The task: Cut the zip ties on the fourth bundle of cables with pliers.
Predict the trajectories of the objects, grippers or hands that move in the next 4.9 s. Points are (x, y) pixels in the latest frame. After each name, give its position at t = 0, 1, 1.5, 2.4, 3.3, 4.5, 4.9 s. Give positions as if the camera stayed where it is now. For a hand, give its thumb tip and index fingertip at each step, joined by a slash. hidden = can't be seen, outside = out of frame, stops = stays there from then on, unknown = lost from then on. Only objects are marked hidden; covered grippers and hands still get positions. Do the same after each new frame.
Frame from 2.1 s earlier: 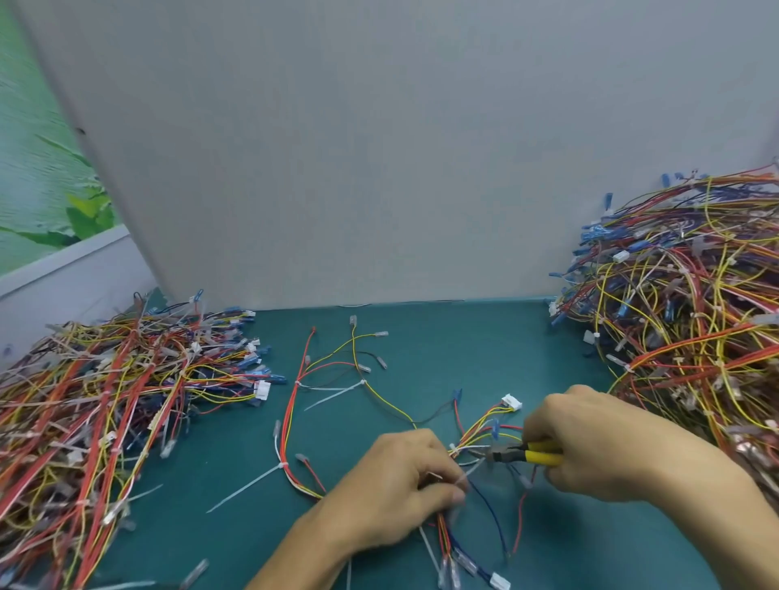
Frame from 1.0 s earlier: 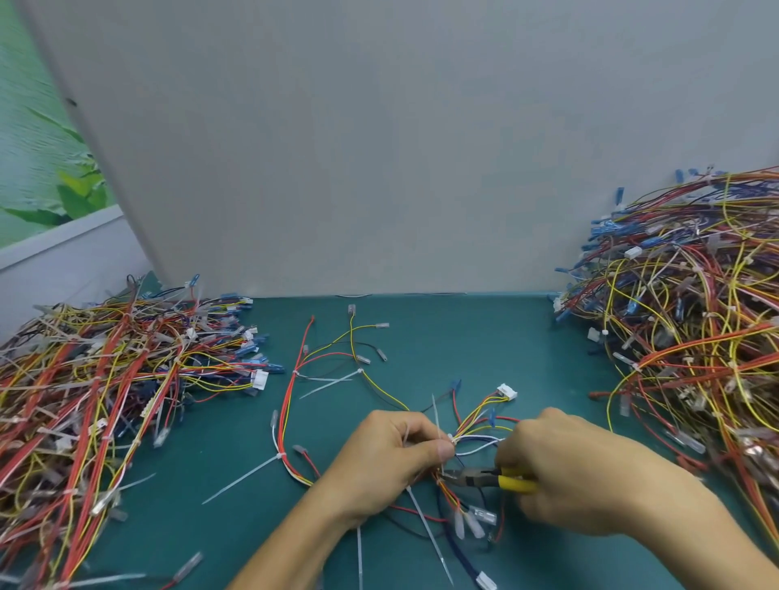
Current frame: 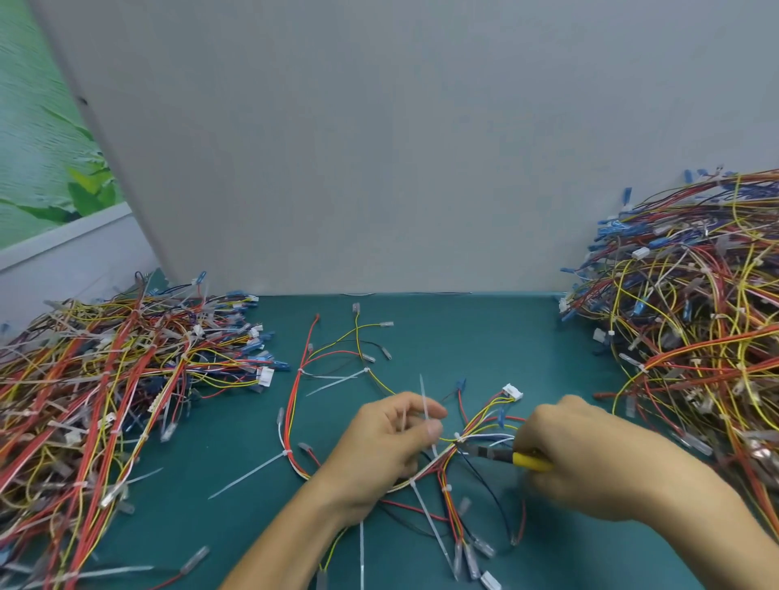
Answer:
yellow-handled cutting pliers: (514, 457) (479, 441) (478, 469) (461, 471) (468, 474) (462, 475) (461, 478)
multicolored cable bundle: (411, 482) (416, 479) (405, 482) (392, 485) (369, 491) (401, 484) (400, 484)
bunch of white zip tie offcuts: (426, 414) (407, 431) (398, 440) (391, 427) (343, 393) (393, 438) (393, 438)
left hand: (437, 425)/(444, 419) (406, 483)/(449, 467) (414, 458)/(411, 462) (407, 442)/(401, 454) (355, 415)/(369, 410) (404, 459)/(393, 469) (404, 459)/(391, 469)
right hand: (532, 461)/(552, 463) (481, 431)/(474, 415) (492, 452)/(476, 439) (481, 453)/(460, 447) (493, 458)/(476, 450) (474, 465)/(477, 457) (476, 474)/(482, 467)

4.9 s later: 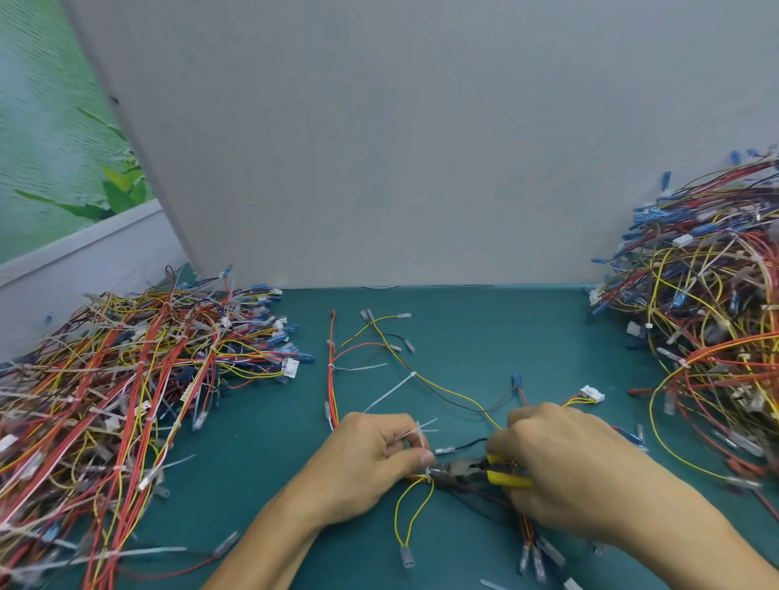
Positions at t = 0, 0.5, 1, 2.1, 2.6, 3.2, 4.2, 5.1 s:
yellow-handled cutting pliers: (489, 473) (484, 472) (479, 475) (516, 488) (475, 463) (460, 463) (456, 473) (457, 475)
multicolored cable bundle: (426, 477) (427, 477) (425, 478) (456, 495) (456, 486) (447, 479) (447, 491) (447, 494)
bunch of white zip tie offcuts: (419, 431) (417, 430) (408, 420) (377, 460) (377, 430) (382, 430) (375, 426) (381, 438)
left hand: (430, 452)/(417, 462) (430, 450)/(418, 461) (424, 440)/(415, 452) (389, 463)/(409, 447) (384, 431)/(387, 435) (385, 435)/(379, 447) (388, 455)/(393, 448) (406, 450)/(413, 442)
right hand: (505, 469)/(510, 462) (504, 467)/(510, 461) (499, 466)/(509, 463) (541, 486)/(545, 480) (483, 457)/(478, 436) (504, 512)/(502, 486) (474, 465)/(475, 459) (480, 469)/(477, 462)

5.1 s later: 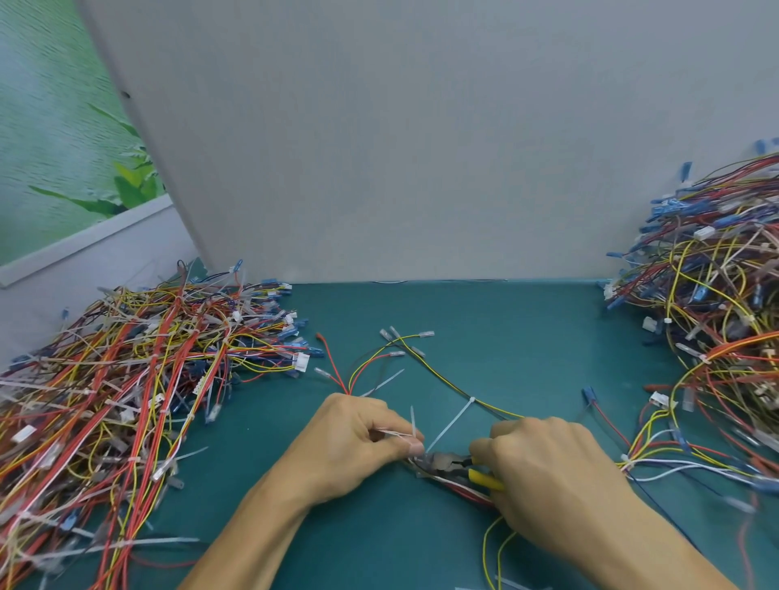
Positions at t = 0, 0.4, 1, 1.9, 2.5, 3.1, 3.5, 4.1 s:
yellow-handled cutting pliers: (470, 471) (470, 472) (458, 466) (453, 476) (446, 433) (427, 407) stops
multicolored cable bundle: (460, 489) (460, 488) (441, 484) (441, 489) (438, 494) stops
bunch of white zip tie offcuts: (393, 433) (373, 384) (360, 368) (361, 356) (324, 377) (318, 377) stops
left hand: (419, 445)/(425, 437) (387, 385)/(376, 410) (373, 370)/(367, 379) (387, 381)/(336, 358) (351, 390)/(356, 397) (344, 386)/(346, 385) stops
right hand: (493, 465)/(490, 458) (499, 468)/(490, 462) (447, 467)/(466, 453) (460, 473)/(462, 457) (445, 437)/(468, 442) (439, 417)/(453, 420) (434, 420)/(446, 423) (434, 419)/(442, 420)

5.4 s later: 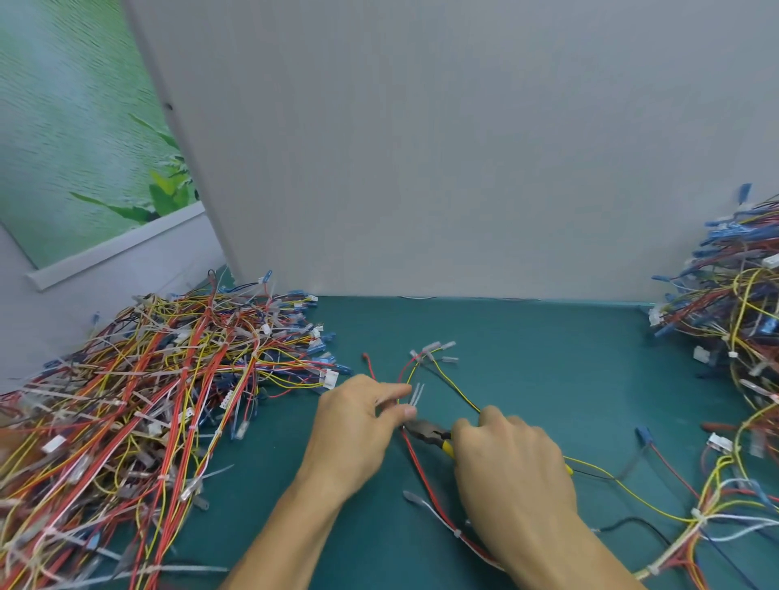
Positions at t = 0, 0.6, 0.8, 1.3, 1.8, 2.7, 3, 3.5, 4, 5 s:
yellow-handled cutting pliers: (443, 442) (437, 453) (437, 455) (539, 418) (525, 417) (545, 463) (546, 468) (546, 472) (539, 464) (515, 472)
multicolored cable bundle: (465, 540) (463, 547) (464, 545) (539, 578) (541, 578) outside outside outside outside outside
bunch of white zip tie offcuts: (392, 403) (395, 409) (390, 405) (419, 424) (449, 443) (422, 428) (427, 437) (433, 429) (428, 421) (419, 423)
left hand: (413, 406)/(416, 387) (416, 408)/(420, 414) (412, 405)/(418, 415) (417, 389)/(436, 414) (452, 452)/(482, 422) (459, 447)/(463, 441) (465, 474)/(472, 468) (467, 467)/(464, 454) (464, 459)/(455, 443) (468, 437)/(471, 440)
right hand: (474, 436)/(456, 440) (463, 441)/(453, 439) (468, 450)/(452, 455) (554, 429)/(563, 422) (540, 443)/(536, 438) (579, 462)/(590, 473) (576, 470)/(595, 477) (577, 476)/(591, 480) (573, 468)/(586, 473) (563, 456)/(550, 455)

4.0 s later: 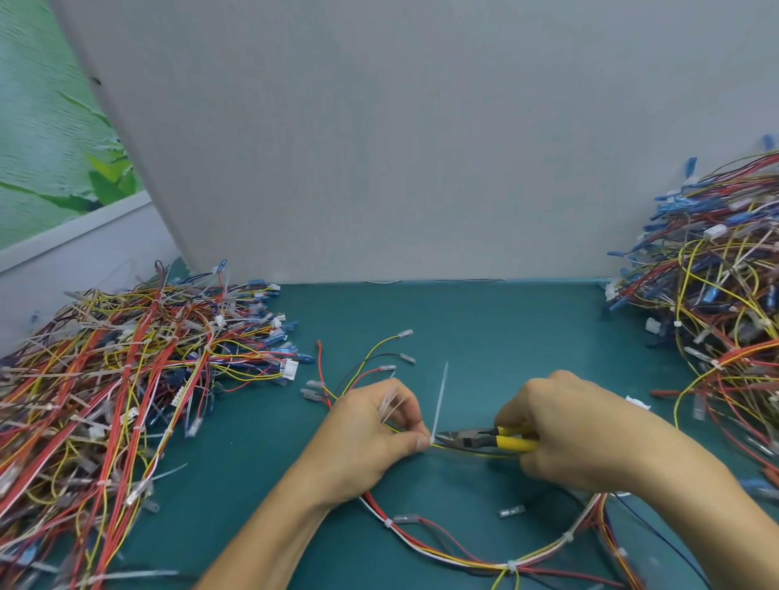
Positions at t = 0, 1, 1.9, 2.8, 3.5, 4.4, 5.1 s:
yellow-handled cutting pliers: (497, 440) (475, 450) (551, 451) (547, 394) (629, 304) (605, 297) (637, 283)
multicolored cable bundle: (481, 566) (478, 566) (486, 558) (492, 485) (471, 378) (481, 446) (481, 396)
bunch of white zip tie offcuts: (389, 405) (380, 408) (381, 401) (471, 533) (474, 567) stops
white zip tie offcut: hidden hidden hidden hidden (379, 415) (435, 474) (435, 474)
left hand: (425, 441)/(415, 426) (428, 419)/(431, 422) (405, 395)/(418, 417) (478, 552)/(480, 520) (389, 366)/(398, 382) (392, 379)/(408, 361) (371, 356)/(381, 336)
right hand: (528, 442)/(540, 447) (520, 432)/(508, 431) (575, 474)/(599, 448) (556, 397)/(576, 388) (582, 310)/(597, 312) (558, 312)/(574, 300) (584, 291)/(593, 276)

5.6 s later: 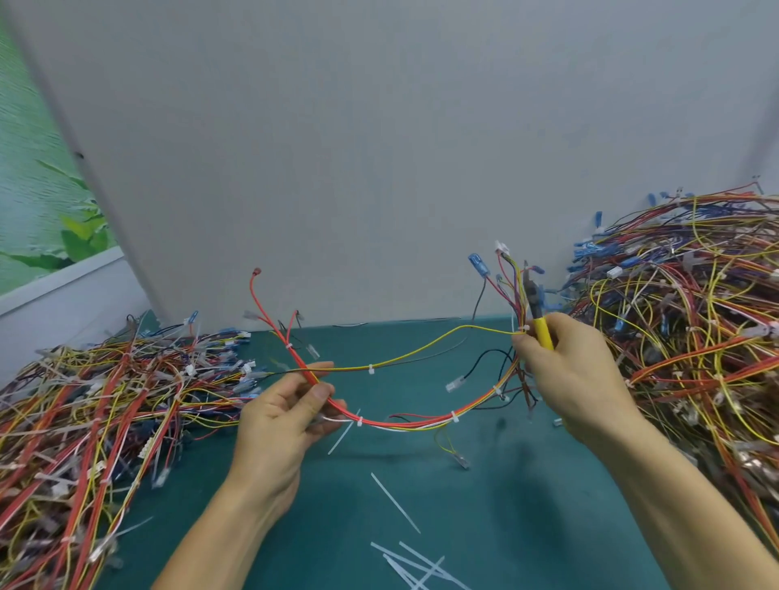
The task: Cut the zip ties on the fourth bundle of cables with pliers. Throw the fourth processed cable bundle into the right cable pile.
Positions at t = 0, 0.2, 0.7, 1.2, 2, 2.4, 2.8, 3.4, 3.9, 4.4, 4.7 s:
yellow-handled cutting pliers: (539, 324) (533, 329) (551, 348) (519, 378) (500, 369) (586, 208) outside hidden hidden hidden (459, 412)
multicolored cable bundle: (428, 422) (427, 422) (416, 371) (409, 379) (422, 399) (495, 323) outside hidden hidden hidden hidden
left hand: (326, 386)/(333, 371) (321, 382)/(326, 365) (291, 365)/(293, 347) (285, 362)/(283, 345) (328, 378)/(333, 357) (387, 440)/(384, 406) (378, 439)/(378, 414) unknown
right hand: (518, 330)/(524, 349) (524, 337)/(540, 357) (517, 318)/(523, 319) (475, 351)/(485, 348) (465, 361)/(465, 372) (553, 209)/(548, 244) outside unknown

